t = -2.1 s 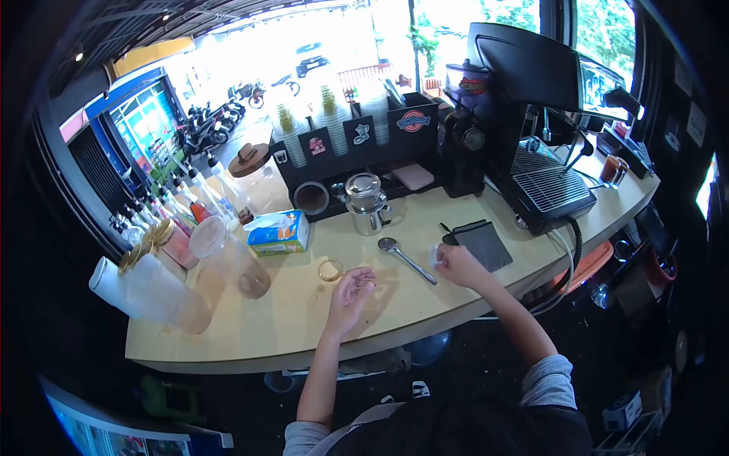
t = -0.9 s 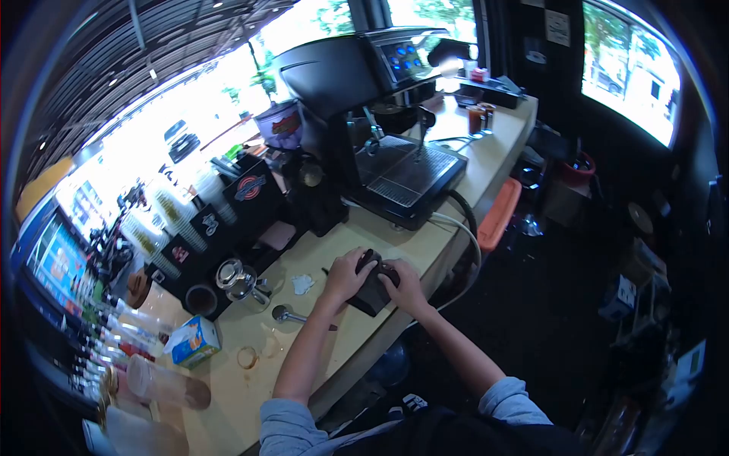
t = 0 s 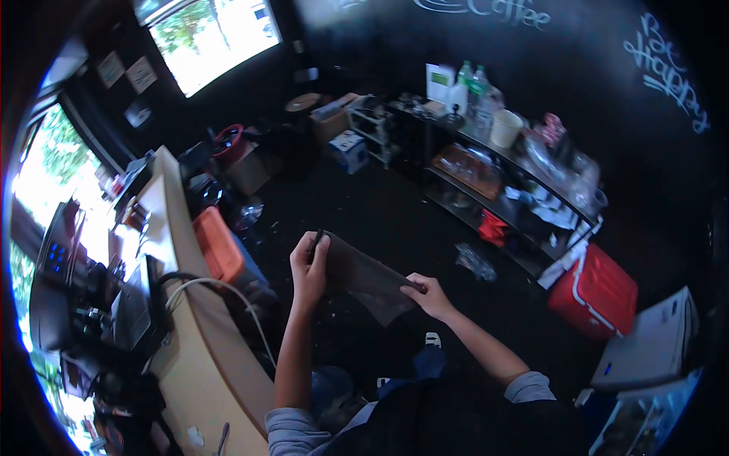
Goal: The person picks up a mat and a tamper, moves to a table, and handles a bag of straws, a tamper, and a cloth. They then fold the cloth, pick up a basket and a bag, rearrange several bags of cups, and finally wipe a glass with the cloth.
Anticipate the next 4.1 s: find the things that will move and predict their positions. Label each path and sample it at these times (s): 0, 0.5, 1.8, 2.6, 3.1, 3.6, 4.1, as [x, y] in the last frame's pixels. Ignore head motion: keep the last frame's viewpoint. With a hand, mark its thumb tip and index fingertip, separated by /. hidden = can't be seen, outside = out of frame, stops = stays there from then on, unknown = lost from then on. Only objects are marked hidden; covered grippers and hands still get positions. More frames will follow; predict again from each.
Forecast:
dark brown cloth: [364, 277] [488, 247] [538, 140] [539, 147] stops
left hand: [326, 234]/[329, 244] [479, 215]/[478, 223] [529, 129]/[530, 116] [506, 188]/[508, 177] [467, 230]/[466, 223] [464, 255]/[460, 254] [462, 252]/[460, 254]
right hand: [401, 286]/[400, 286] [517, 252]/[508, 255] [543, 136]/[550, 137] [517, 213]/[521, 208] [480, 263]/[481, 264] [470, 264]/[478, 256] [480, 260]/[481, 253]

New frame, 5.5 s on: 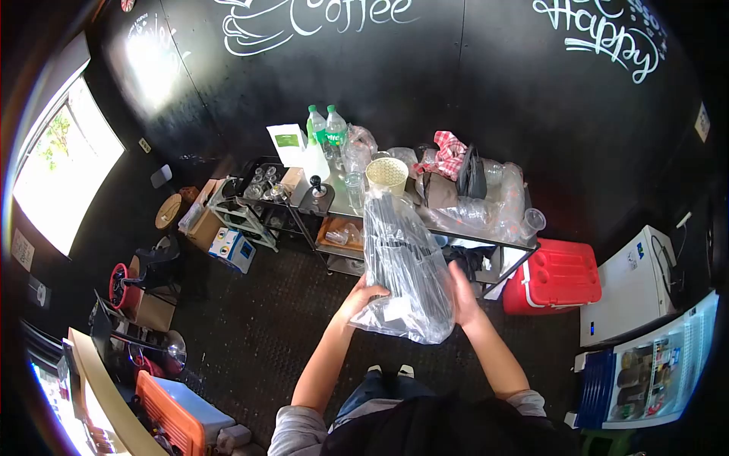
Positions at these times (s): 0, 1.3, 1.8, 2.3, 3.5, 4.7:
plastic bag of black straws: [403, 268] [275, 195] [276, 165] [281, 167] [279, 181] [279, 181]
black-handled coffee tamper: [317, 187] [317, 187] [317, 187] [317, 187] [317, 187] [332, 190]
left hand: [387, 290]/[390, 267] [281, 204]/[293, 209] [275, 177]/[283, 179] [278, 170]/[273, 168] [299, 172]/[298, 161] [310, 190]/[305, 190]
right hand: [444, 267]/[424, 262] [289, 204]/[295, 198] [273, 186]/[291, 166] [278, 181]/[292, 168] [313, 178]/[318, 169] [320, 184]/[327, 174]

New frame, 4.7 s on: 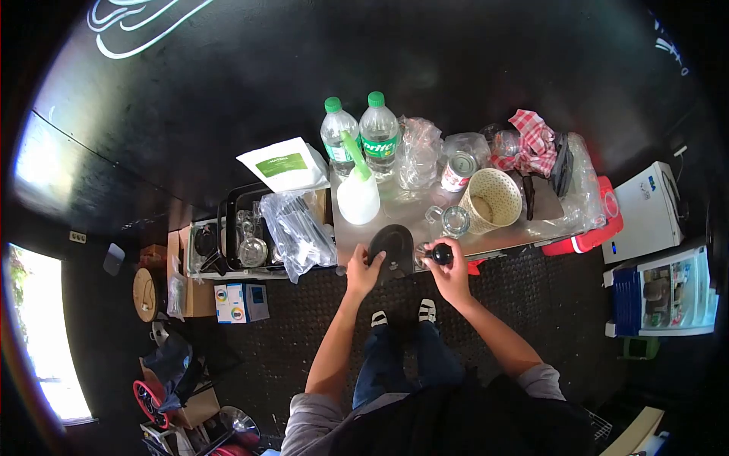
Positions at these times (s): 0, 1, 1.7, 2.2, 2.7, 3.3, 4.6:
black tamping mat: [391, 252] [435, 259] [582, 416] outside outside outside outside
black-handled coffee tamper: [439, 254] [504, 327] outside outside outside outside outside
left hand: [383, 252]/[371, 252] [413, 250]/[434, 252] [609, 411]/[601, 421] outside outside outside outside
right hand: [425, 258]/[434, 241] [502, 339]/[529, 326] outside outside outside outside unknown

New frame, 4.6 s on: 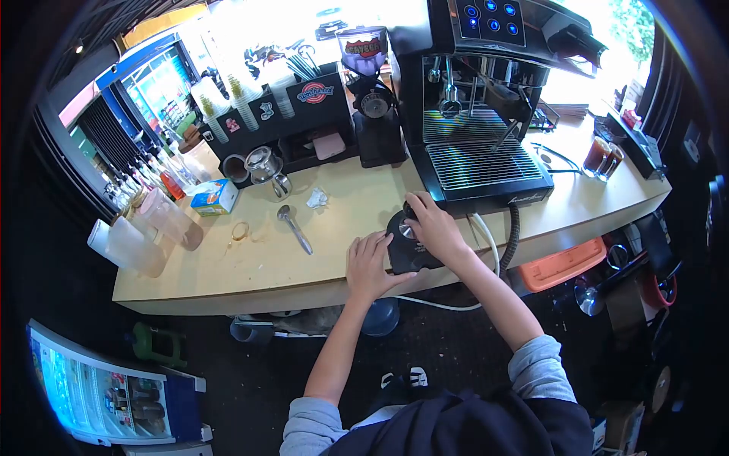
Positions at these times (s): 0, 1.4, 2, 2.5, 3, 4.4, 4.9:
black tamping mat: [412, 245] [434, 226] hidden hidden hidden hidden hidden
black-handled coffee tamper: [410, 219] [432, 208] hidden hidden hidden hidden hidden
left hand: [412, 272]/[391, 234] [344, 450]/[337, 448] outside [417, 433]/[422, 426] outside unknown
right hand: [410, 221]/[410, 198] [420, 364]/[424, 356] [312, 376]/[312, 370] [311, 443]/[311, 439] outside unknown

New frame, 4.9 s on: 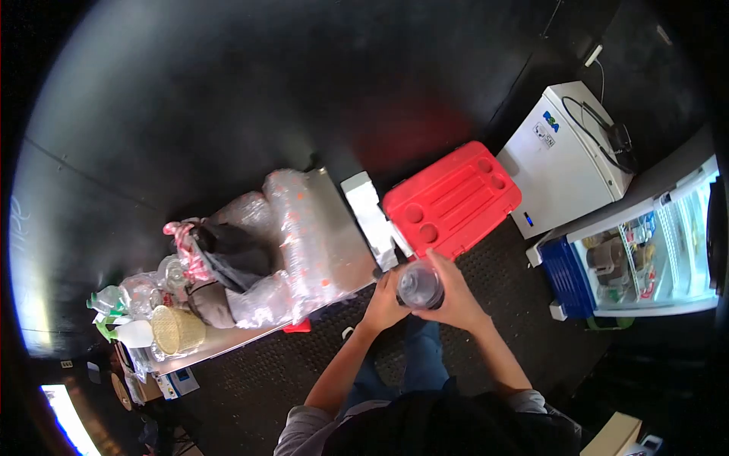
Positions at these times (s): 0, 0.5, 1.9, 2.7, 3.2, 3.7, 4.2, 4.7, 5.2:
dark brown cloth: [212, 304] [212, 304] [212, 304] [212, 304] [219, 300] [193, 345] [177, 394] [160, 354] [169, 347]
clear plastic cup: [419, 286] [433, 220] [414, 211] [414, 211] [414, 211] [414, 211] hidden hidden hidden
clear sleeve of plastic cups: [262, 302] [262, 302] [262, 302] [264, 311] [266, 305] [231, 313] stops
red and white checkered cloth: [187, 249] [187, 249] [187, 249] [187, 249] [187, 249] [187, 249] [166, 274] [98, 337] [123, 431]
left hand: [417, 300]/[408, 262] [426, 256]/[408, 235] [326, 271]/[308, 254] [263, 322]/[243, 307] [210, 316]/[217, 316] [164, 360]/[158, 359] [154, 406]/[150, 405] [131, 370]/[121, 366] [103, 429]/[98, 425]
right hand: [420, 309]/[434, 248] [434, 229]/[438, 193] [347, 255]/[350, 226] [302, 264]/[312, 246] [275, 322]/[257, 299] [202, 302]/[183, 287] [161, 262]/[156, 257] [82, 330]/[80, 326] [115, 425]/[104, 421]

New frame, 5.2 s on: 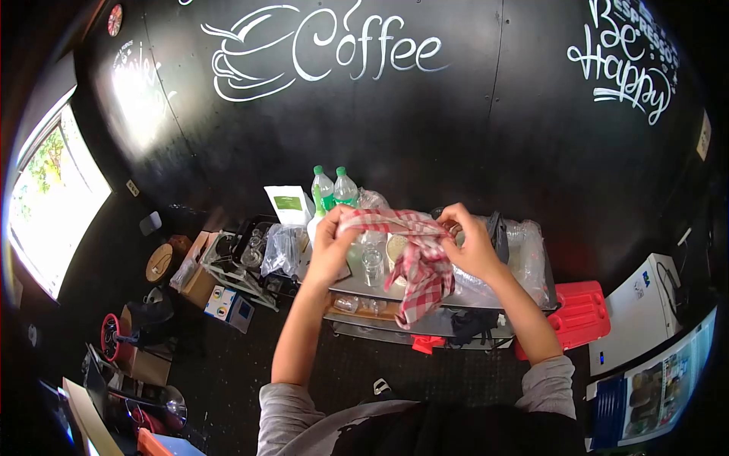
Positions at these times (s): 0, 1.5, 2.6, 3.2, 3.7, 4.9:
red and white checkered cloth: [415, 251] [189, 292] [244, 286] [236, 227] [253, 240] [245, 242]
left hand: [359, 225]/[363, 215] [188, 278]/[183, 268] [230, 246]/[231, 237] [191, 194]/[195, 189] [218, 177]/[228, 177] [201, 216]/[203, 205]
right hand: [445, 233]/[446, 217] [190, 271]/[188, 254] [231, 234]/[244, 241] [286, 189]/[298, 187] [270, 235]/[272, 230] [278, 192]/[287, 183]

